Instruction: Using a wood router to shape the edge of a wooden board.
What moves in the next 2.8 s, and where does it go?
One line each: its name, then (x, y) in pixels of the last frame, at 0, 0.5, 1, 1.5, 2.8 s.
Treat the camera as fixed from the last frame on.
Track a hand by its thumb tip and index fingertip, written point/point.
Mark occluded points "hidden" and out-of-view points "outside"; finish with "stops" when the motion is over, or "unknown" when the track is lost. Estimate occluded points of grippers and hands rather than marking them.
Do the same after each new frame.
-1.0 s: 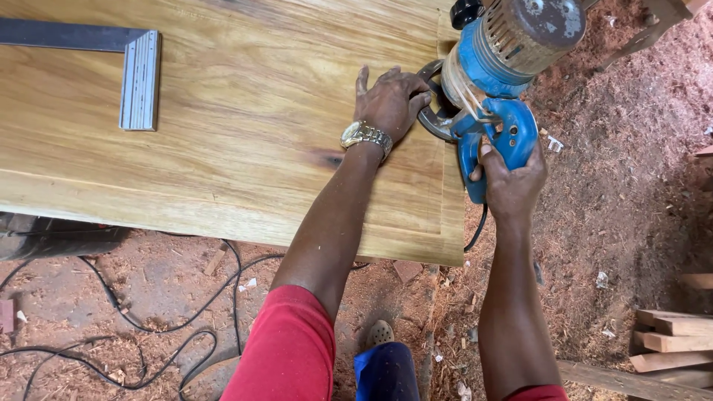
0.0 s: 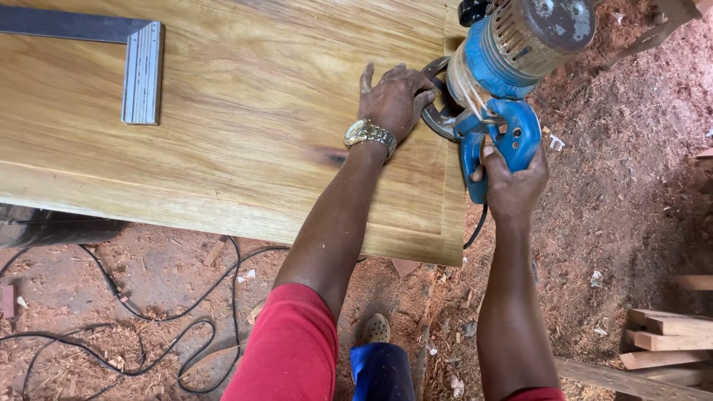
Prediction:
blue electric wood router: (500, 71) (503, 79) (512, 83) stops
left hand: (432, 94)/(432, 91) (435, 104)/(434, 99) (446, 105)/(449, 95) (446, 104)/(450, 96) (450, 102)/(455, 98)
right hand: (490, 149)/(506, 130) (486, 157)/(500, 141) (492, 157)/(517, 136) (490, 156)/(510, 141) (490, 159)/(512, 145)

